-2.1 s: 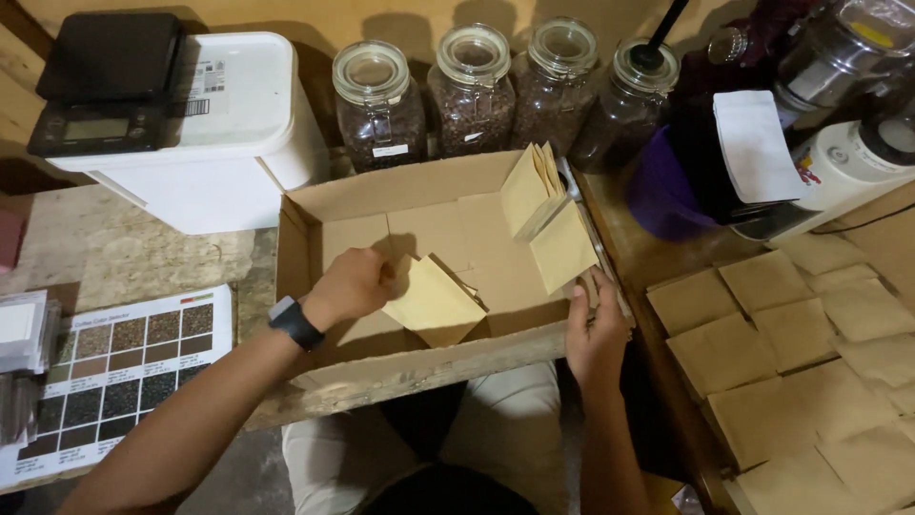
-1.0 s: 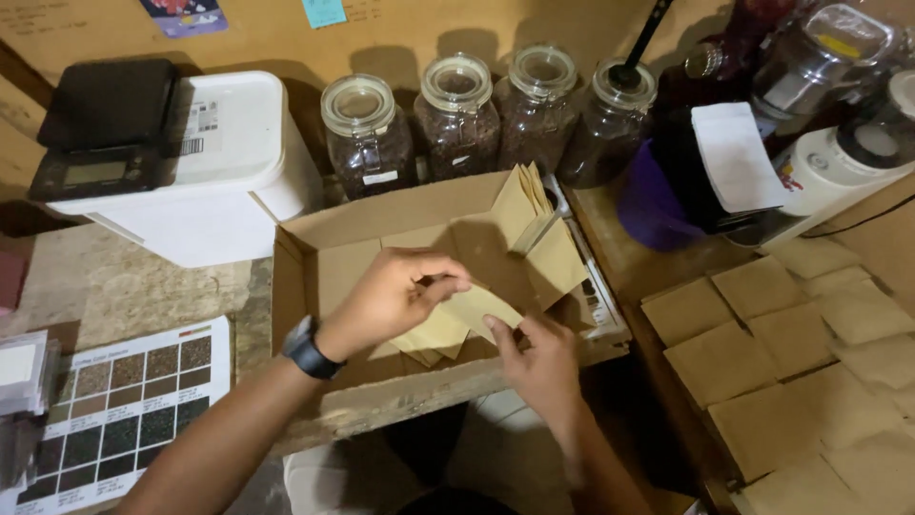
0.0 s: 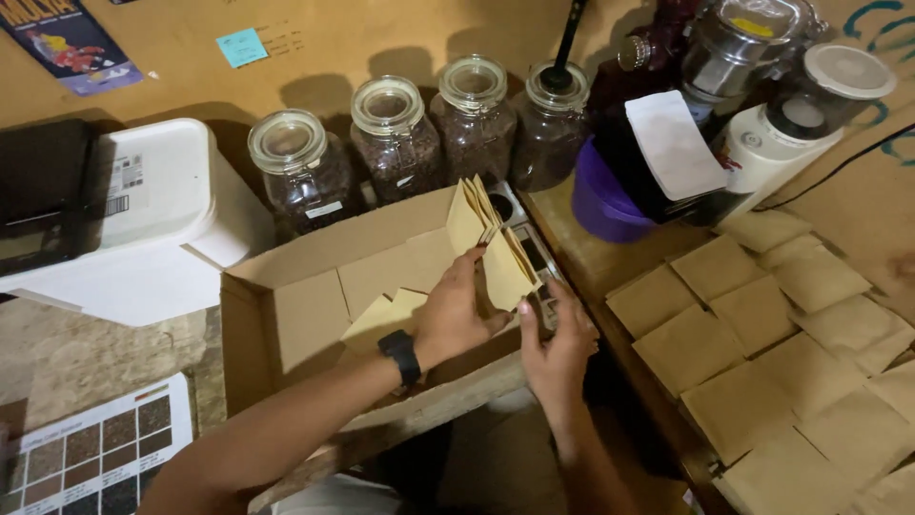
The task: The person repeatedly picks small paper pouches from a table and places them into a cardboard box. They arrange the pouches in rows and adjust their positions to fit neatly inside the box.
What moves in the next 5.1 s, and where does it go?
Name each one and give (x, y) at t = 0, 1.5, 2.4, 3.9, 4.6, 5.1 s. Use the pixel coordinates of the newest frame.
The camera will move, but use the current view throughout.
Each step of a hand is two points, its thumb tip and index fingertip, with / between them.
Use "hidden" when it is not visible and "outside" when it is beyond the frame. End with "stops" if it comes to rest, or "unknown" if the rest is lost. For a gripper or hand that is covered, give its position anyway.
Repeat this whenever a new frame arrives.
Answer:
small tan paper pouch: (405, 310) (423, 325) (432, 310) (512, 277) (496, 280) (496, 280)
small tan paper pouch: hidden hidden hidden (383, 325) (410, 350) (397, 343)
left hand: (509, 319)/(483, 249) (416, 363)/(399, 291) (447, 358)/(424, 267) (510, 326)/(488, 274) (417, 371)/(384, 304) (375, 341)/(360, 311)

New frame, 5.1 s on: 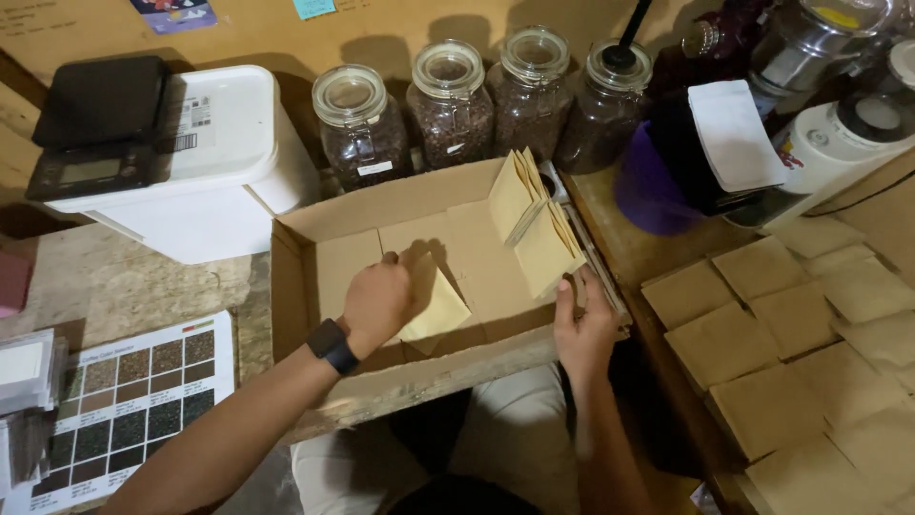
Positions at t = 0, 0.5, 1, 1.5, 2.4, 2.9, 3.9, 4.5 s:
small tan paper pouch: (433, 305) (458, 287) (505, 268) (515, 267) (545, 253) (546, 254) (539, 257) (539, 257)
left hand: (412, 301)/(400, 271) (435, 274)/(440, 276) (492, 304)/(470, 219) (518, 310)/(500, 218) (545, 302)/(527, 235) (546, 301)/(526, 246) (418, 333)/(417, 258) (421, 319)/(406, 257)
right hand: (566, 283)/(582, 263) (515, 308)/(538, 274) (500, 296)/(502, 300) (508, 305)/(509, 286) (571, 282)/(573, 268) (575, 283)/(571, 268) (578, 282)/(577, 270) (577, 281)/(579, 269)

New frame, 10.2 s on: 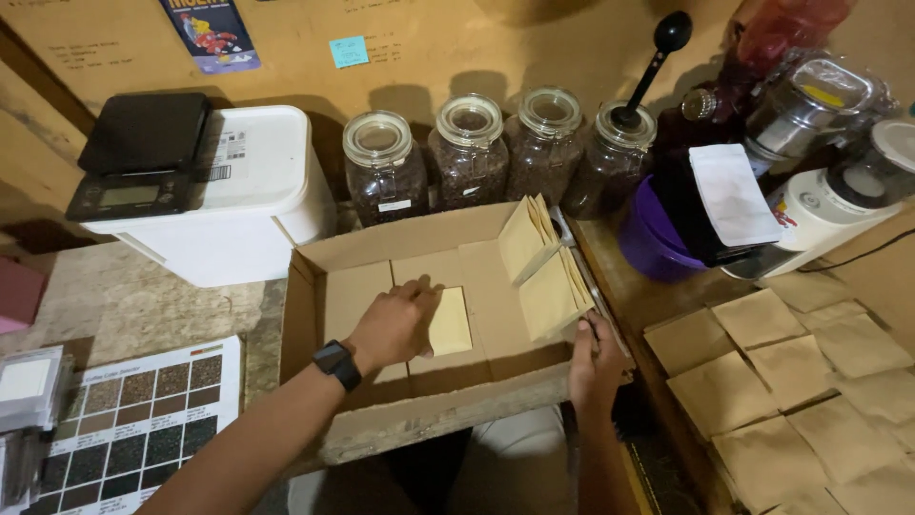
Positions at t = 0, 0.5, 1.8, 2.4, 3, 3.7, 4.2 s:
right hand: (589, 322)/(586, 311) (591, 323)/(587, 310) (595, 323)/(583, 317) (599, 324)/(580, 336) (596, 325)/(584, 316) stops

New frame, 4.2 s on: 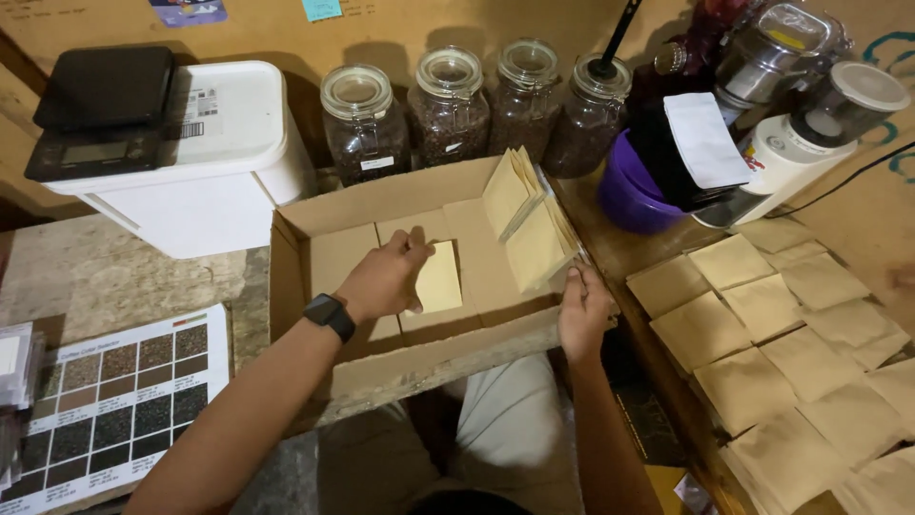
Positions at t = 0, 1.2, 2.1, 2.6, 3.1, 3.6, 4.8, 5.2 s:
small tan paper pouch: (436, 276) (457, 268) (540, 241) (530, 252) (535, 248) (534, 250) (577, 270) hidden
left hand: (421, 314)/(426, 254) (429, 255)/(447, 255) (532, 241)/(535, 211) (526, 298)/(504, 233) (537, 285)/(519, 234) (535, 284)/(514, 240) outside (726, 514)/(757, 492)
right hand: (582, 268)/(567, 262) (578, 269)/(569, 259) (578, 270)/(564, 260) (576, 270)/(563, 262) (576, 270)/(563, 260) (579, 268)/(572, 258) (622, 362)/(623, 350) (708, 504)/(707, 485)

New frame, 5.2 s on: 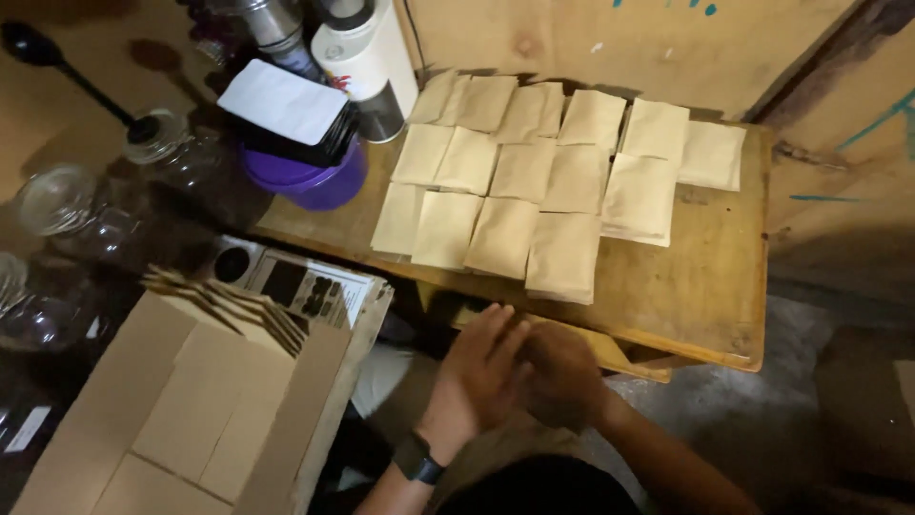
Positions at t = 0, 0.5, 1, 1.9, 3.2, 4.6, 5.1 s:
stack of tan paper pouches: (563, 255) (563, 255) (572, 257) (599, 270) (150, 501) outside outside
left hand: (528, 363)/(527, 328) (558, 312)/(562, 270) (559, 305)/(577, 279) (547, 340)/(535, 290) outside outside outside
right hand: (531, 355)/(518, 344) (603, 263)/(608, 248) (574, 260)/(598, 236) (587, 274)/(594, 265) outside/(112, 502) outside outside

